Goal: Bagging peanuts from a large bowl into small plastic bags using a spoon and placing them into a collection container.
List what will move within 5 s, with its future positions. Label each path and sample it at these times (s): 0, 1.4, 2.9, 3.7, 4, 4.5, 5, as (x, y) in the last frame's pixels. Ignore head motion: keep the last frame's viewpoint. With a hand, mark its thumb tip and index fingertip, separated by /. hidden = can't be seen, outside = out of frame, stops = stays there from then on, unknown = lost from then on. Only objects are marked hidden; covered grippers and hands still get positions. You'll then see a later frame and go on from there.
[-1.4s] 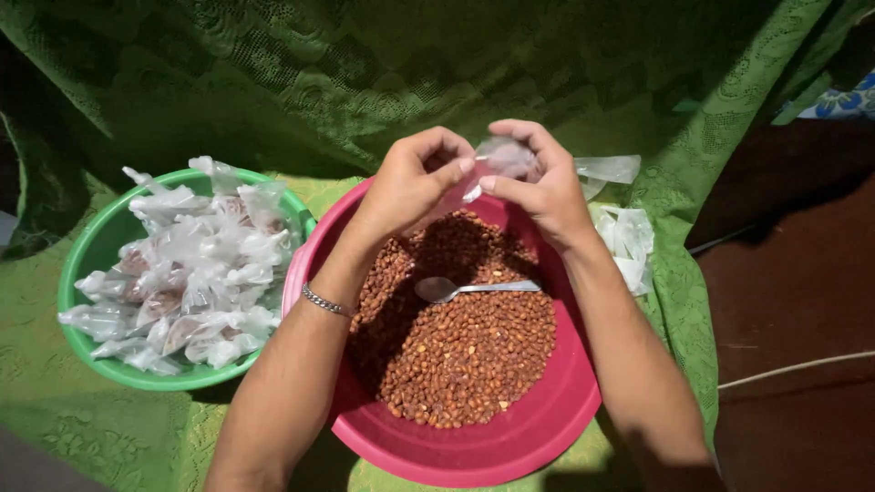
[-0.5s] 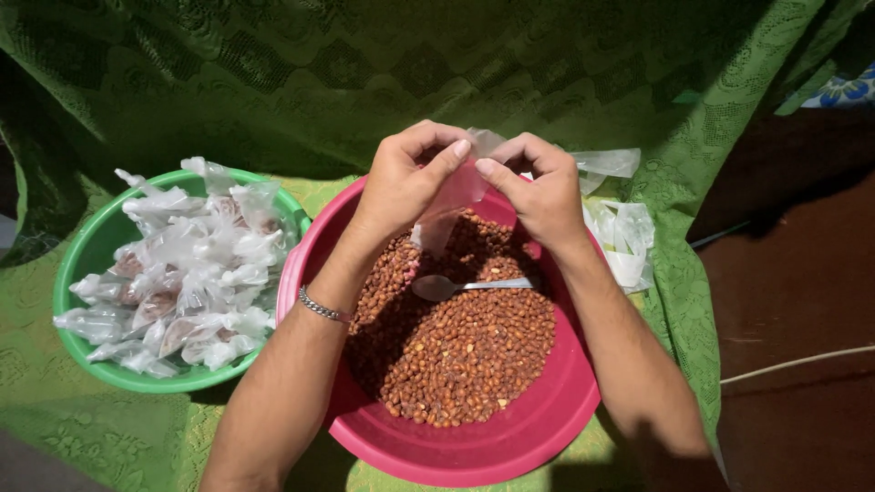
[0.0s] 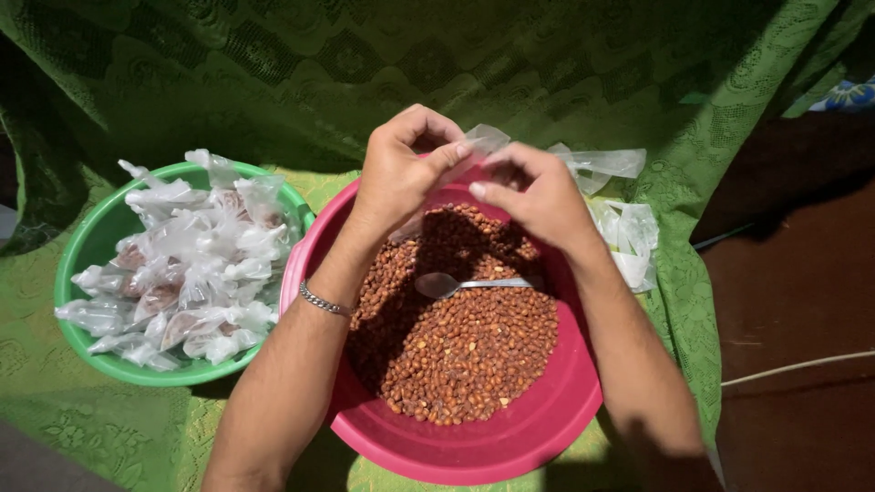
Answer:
metal spoon: (470, 284) (472, 224) (541, 266) (578, 273) (571, 271) (574, 241) (583, 228)
small clear plastic bag: (448, 172) (451, 145) (475, 224) (481, 260) (486, 266) (484, 252) (485, 255)
left hand: (469, 149)/(463, 139) (459, 138)/(448, 145) (502, 222)/(491, 218) (509, 258)/(505, 260) (516, 252)/(511, 262) (497, 236)/(508, 237) (518, 228)/(510, 233)
right hand: (474, 197)/(480, 171) (500, 231)/(498, 241) (577, 272)/(569, 284) (604, 277)/(601, 282) (597, 277)/(592, 271) (593, 241)/(600, 227) (612, 222)/(610, 213)

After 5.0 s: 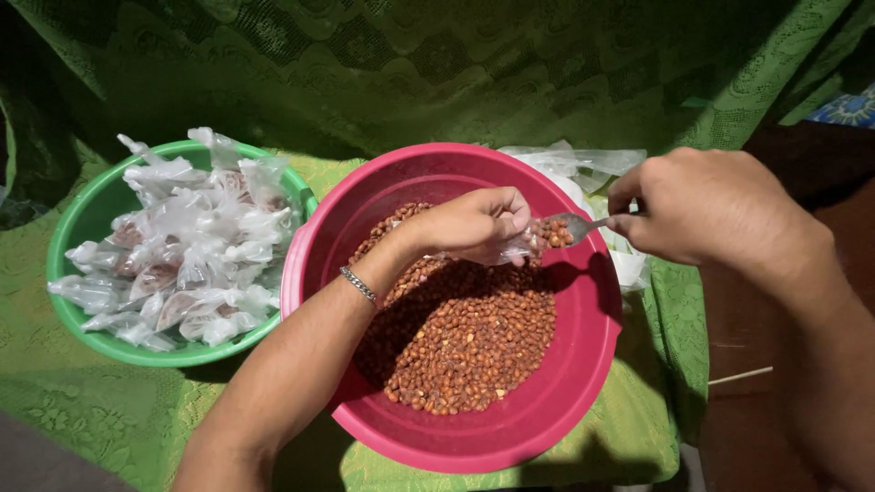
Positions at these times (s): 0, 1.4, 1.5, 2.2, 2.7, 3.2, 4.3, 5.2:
metal spoon: (588, 225) (589, 150) (588, 142) (492, 231) (470, 271) (477, 269) stops
small clear plastic bag: (485, 250) (491, 197) (492, 189) (458, 159) (462, 171) (491, 171) (482, 174) (494, 182)
left hand: (520, 224)/(512, 229) (506, 161)/(507, 158) (505, 155)/(506, 152) (451, 95)/(453, 101) (474, 123)/(471, 122) (485, 131)/(502, 174) (484, 156)/(483, 185) (498, 165)/(499, 150)
right hand: (615, 221)/(613, 213) (627, 154)/(624, 154) (619, 144)/(625, 144) (507, 235)/(511, 229) (460, 262)/(480, 252) (500, 155)/(499, 158) (476, 192)/(472, 187) (489, 167)/(483, 186)

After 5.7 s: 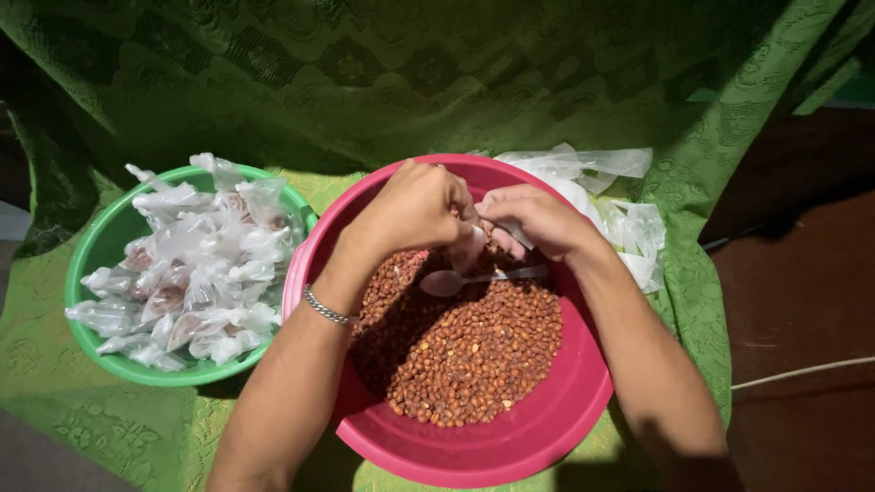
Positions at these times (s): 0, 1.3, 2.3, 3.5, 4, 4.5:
small clear plastic bag: (481, 230) (465, 176) (478, 197) (411, 148) (91, 203) (134, 251)
left hand: (480, 237)/(469, 235) (479, 177)/(476, 172) (478, 174)/(496, 176) (398, 133)/(396, 128) (67, 183)/(46, 176) (296, 179)/(311, 138)
right hand: (483, 210)/(483, 225) (465, 204)/(471, 214) (485, 182)/(485, 185) (479, 188)/(483, 168) (477, 181)/(479, 172) (481, 186)/(481, 187)

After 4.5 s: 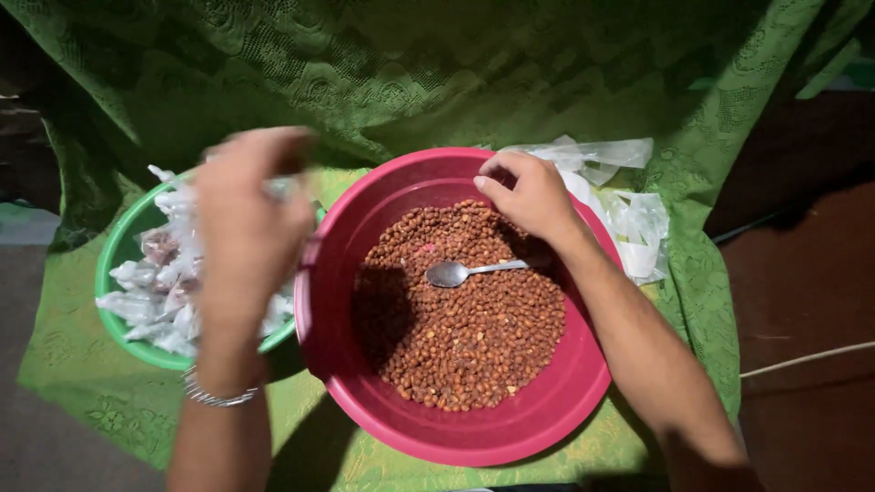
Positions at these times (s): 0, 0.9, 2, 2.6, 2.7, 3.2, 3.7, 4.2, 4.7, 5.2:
small clear plastic bag: (640, 238) (640, 238) (583, 103) (505, 157) (515, 156) (520, 152) (509, 149) (467, 188) (440, 216) (435, 194)
left hand: (300, 176)/(313, 137) (471, 175)/(472, 164) (508, 192)/(500, 166) (490, 204)/(484, 200) (489, 214)/(479, 213) (457, 198)/(460, 196) (417, 204)/(425, 193) (388, 220)/(386, 205) (463, 184)/(465, 169) (463, 167)/(452, 150)
right hand: (481, 180)/(481, 181) (662, 186)/(664, 187) (609, 84)/(618, 95) (551, 107)/(554, 115) (556, 108)/(559, 106) (591, 102)/(593, 99) (605, 92)/(606, 102) (521, 136)/(529, 134) (464, 152)/(470, 164) (466, 159)/(481, 162)

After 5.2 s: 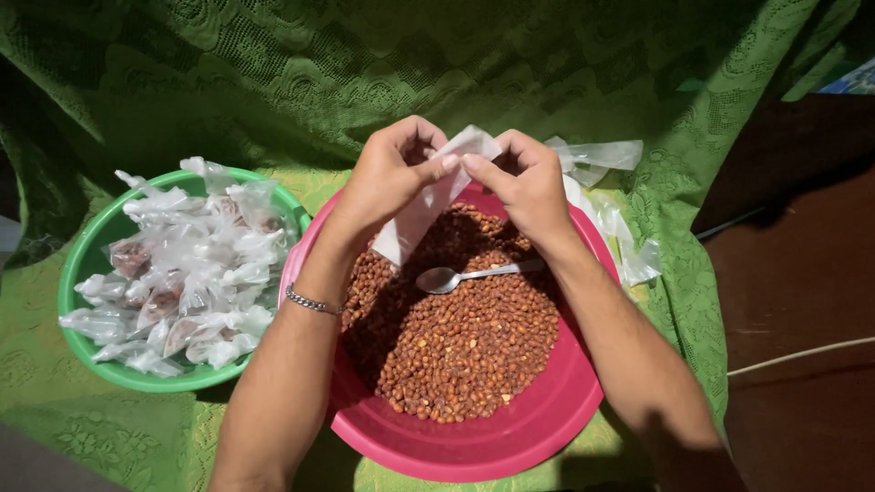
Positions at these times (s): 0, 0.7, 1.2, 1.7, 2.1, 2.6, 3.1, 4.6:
metal spoon: (476, 273) (476, 273) (457, 278) (439, 261) (416, 281) (480, 266) (578, 251) (555, 209)
small clear plastic bag: (431, 195) (421, 190) (412, 188) (409, 176) (407, 179) (427, 208) (457, 240) (462, 234)
left hand: (459, 167)/(448, 150) (439, 142)/(437, 142) (432, 142)/(432, 143) (422, 126)/(424, 126) (428, 134)/(431, 130) (451, 181)/(457, 184) (473, 219)/(468, 230) (489, 205)/(491, 207)
right hand: (462, 159)/(478, 162) (468, 219)/(468, 203) (478, 274)/(476, 267) (464, 273)/(460, 266) (424, 283)/(425, 281) (499, 263)/(497, 270) (602, 254)/(591, 250) (591, 215)/(581, 210)

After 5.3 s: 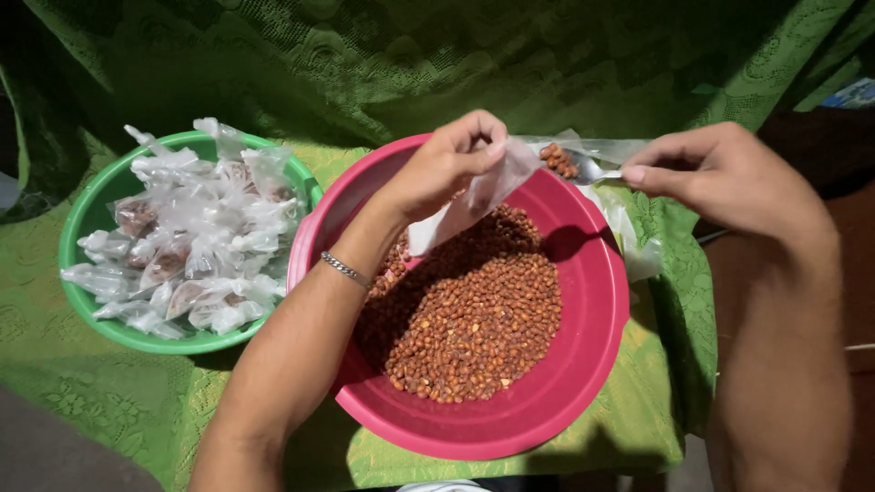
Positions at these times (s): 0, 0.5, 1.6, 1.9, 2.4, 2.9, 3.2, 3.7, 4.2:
metal spoon: (602, 172) (613, 182) (622, 136) (520, 214) (467, 260) (480, 257) stops
small clear plastic bag: (476, 195) (478, 201) (481, 192) (463, 166) (460, 157) (492, 161) (513, 155) (507, 135) (477, 161)
left hand: (506, 154)/(502, 152) (512, 165)/(508, 160) (510, 148)/(506, 143) (476, 117)/(472, 114) (474, 123)/(477, 92) (501, 139)/(511, 152) (500, 172)/(505, 189) (480, 155)/(473, 181) (466, 148)/(465, 170)
right hand: (627, 179)/(620, 178) (636, 188)/(632, 189) (646, 139)/(657, 132) (539, 214)/(544, 231) (472, 250)/(492, 245) (484, 155)/(486, 174) (519, 120)/(530, 156) (575, 105)/(633, 74) (474, 181)/(476, 180)

